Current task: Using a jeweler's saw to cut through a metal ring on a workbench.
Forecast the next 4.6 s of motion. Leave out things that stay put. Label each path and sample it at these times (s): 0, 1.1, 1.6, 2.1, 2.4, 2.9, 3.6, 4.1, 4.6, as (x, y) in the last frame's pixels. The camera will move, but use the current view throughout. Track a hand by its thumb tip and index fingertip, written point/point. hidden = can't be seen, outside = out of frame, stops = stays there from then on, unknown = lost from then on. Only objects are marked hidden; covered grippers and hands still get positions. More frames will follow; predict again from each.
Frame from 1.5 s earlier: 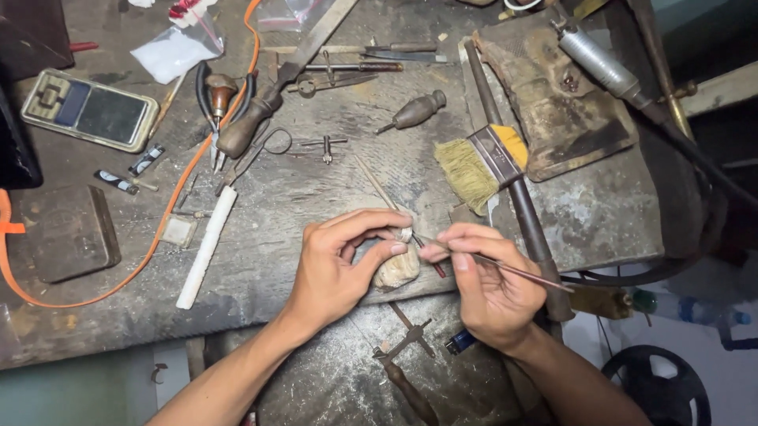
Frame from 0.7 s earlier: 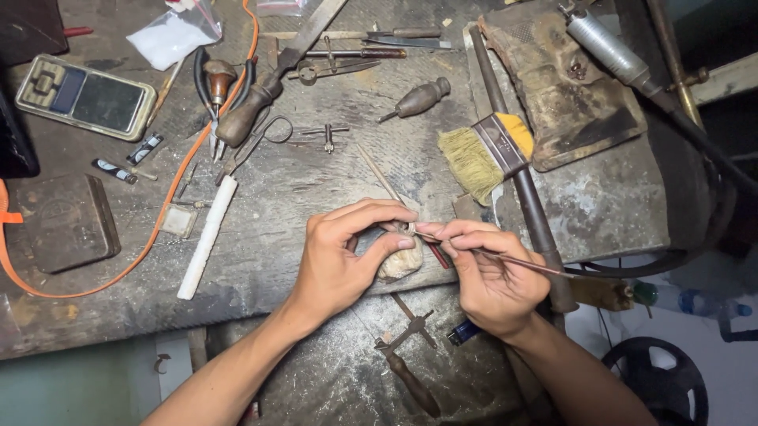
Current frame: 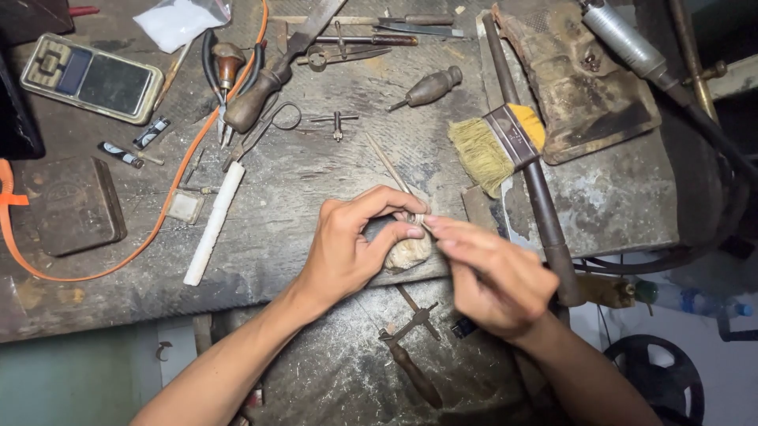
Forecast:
thin needle file with dark reddish handle: (436, 238) hidden (432, 233) (496, 197) (430, 223) (486, 219) (471, 275) (474, 268) (435, 233)
right hand: (444, 241)/(443, 252) (438, 251)/(437, 262) (441, 244)/(441, 253) (449, 211)/(457, 201) (440, 222)/(448, 225) (447, 219)/(454, 217) (434, 237)/(436, 252) (437, 238)/(441, 250) (441, 238)/(443, 241)

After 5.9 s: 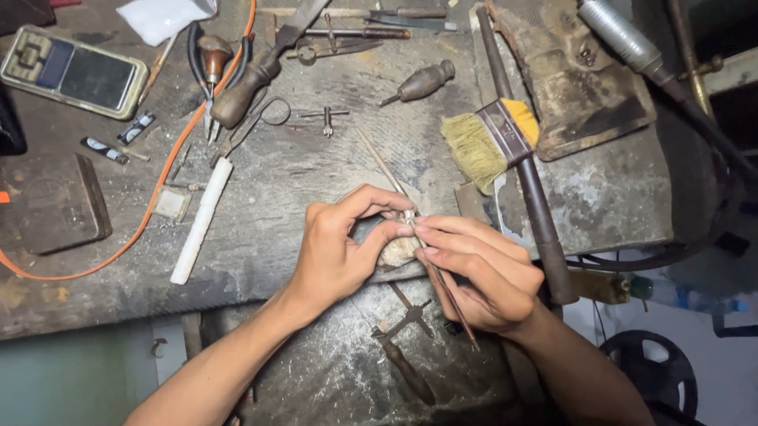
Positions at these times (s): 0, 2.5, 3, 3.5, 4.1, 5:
silver metal ring: (407, 217) (394, 214) (387, 215) (385, 211) (397, 215) (402, 209)
thin needle file with dark reddish handle: (444, 285) hidden hidden hidden (506, 240) (488, 211)
left hand: (415, 225)/(414, 206) (410, 225)/(400, 188) (403, 226)/(395, 189) (404, 222)/(390, 195) (400, 219)/(399, 206) (405, 214)/(404, 187)

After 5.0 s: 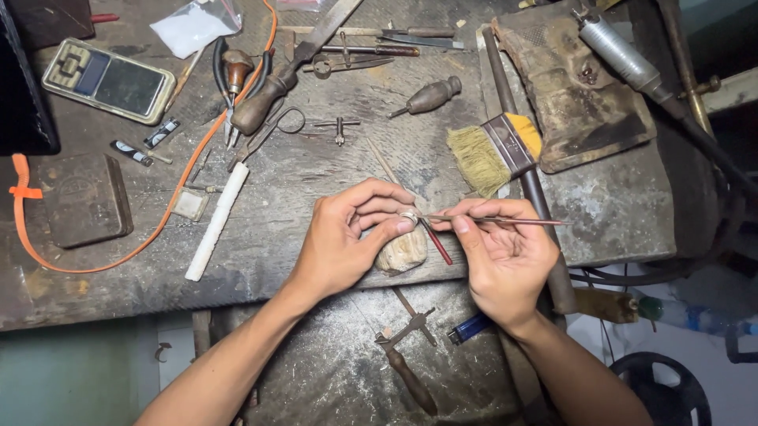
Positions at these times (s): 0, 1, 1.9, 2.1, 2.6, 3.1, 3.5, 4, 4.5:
thin needle file with dark reddish handle: (493, 220) (489, 232) (479, 253) (486, 246) (485, 218) (489, 206) (502, 213) (492, 212) (491, 217)
left hand: (412, 221)/(413, 196) (409, 221)/(407, 216) (411, 221)/(408, 218) (416, 231)/(413, 212) (398, 203)/(414, 183) (414, 225)/(418, 197) (415, 220)/(421, 195) (412, 221)/(416, 202) (417, 217)/(421, 203)
right hand: (457, 215)/(475, 210) (453, 228)/(468, 230) (450, 246)/(461, 250) (450, 238)/(463, 236) (450, 215)/(466, 196) (455, 203)/(468, 191) (469, 206)/(485, 201) (451, 209)/(467, 203) (450, 215)/(465, 212)

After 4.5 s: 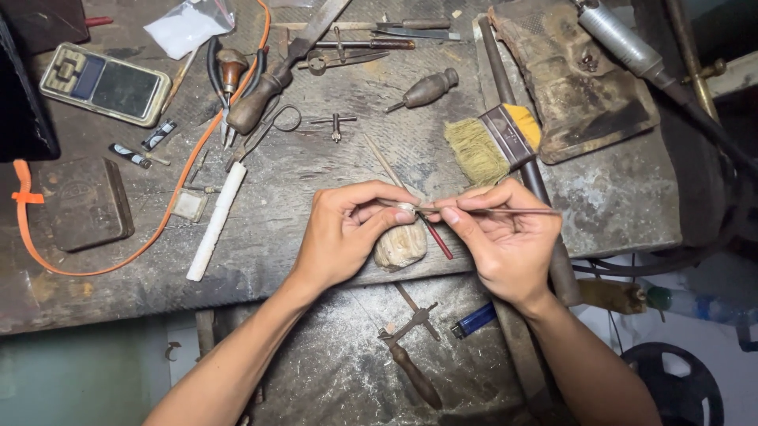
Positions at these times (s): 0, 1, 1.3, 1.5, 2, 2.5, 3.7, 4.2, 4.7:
thin needle file with dark reddish handle: (488, 211) (474, 226) (501, 210) (499, 205) (496, 206) (494, 209) (481, 222) (474, 220) (502, 210)
left hand: (414, 212)/(417, 198) (405, 206)/(407, 192) (413, 212)/(415, 190) (415, 219)/(417, 192) (415, 213)/(422, 187) (403, 196)/(420, 185) (409, 206)/(414, 193) (406, 205)/(410, 190) (412, 207)/(412, 187)
right hand: (446, 209)/(461, 206) (440, 223)/(457, 228) (476, 206)/(492, 197) (468, 206)/(485, 192) (463, 207)/(480, 197) (463, 206)/(477, 202) (445, 218)/(461, 224) (447, 217)/(457, 220) (474, 205)/(487, 204)

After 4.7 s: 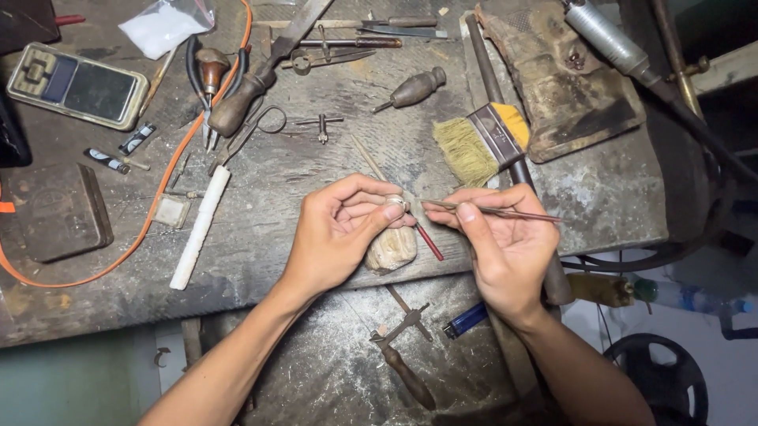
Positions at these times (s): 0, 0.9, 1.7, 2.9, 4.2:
silver metal ring: (394, 202) (391, 211) (404, 248) (407, 244) (408, 240)
thin needle file with dark reddish handle: (491, 212) (514, 181) (448, 286) (432, 271) (423, 270)
left hand: (401, 210)/(401, 189) (398, 220)/(392, 201) (409, 256)/(408, 258) (414, 254)/(409, 256) (401, 242)/(403, 249)
right hand: (464, 206)/(477, 206) (491, 184)/(490, 163) (452, 300)/(448, 289) (442, 284)/(425, 259) (426, 291)/(416, 277)

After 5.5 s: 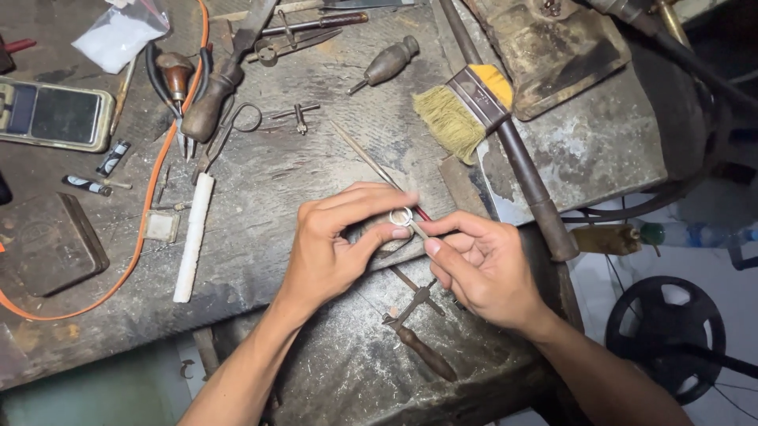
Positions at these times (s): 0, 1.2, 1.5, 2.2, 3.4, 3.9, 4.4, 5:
silver metal ring: (400, 217) (402, 216) (402, 216) (379, 253) (344, 253) (366, 273) (365, 269) (340, 278)
thin needle file with dark reddish handle: (423, 234) (415, 238) (414, 238) (400, 167) (365, 154) (358, 169) stops
left hand: (411, 226)/(416, 205) (381, 215)/(392, 225) (380, 216)/(391, 225) (400, 265)/(369, 239) (333, 263)/(337, 233) (356, 286)/(365, 259) (357, 282)/(358, 244) (355, 297)/(339, 264)
right hand: (432, 243)/(419, 229) (416, 250)/(407, 242) (415, 251)/(407, 245) (408, 166)/(395, 156) (384, 164)/(372, 143) (364, 282)/(396, 188) (376, 288)/(404, 193) (364, 122)/(354, 105)

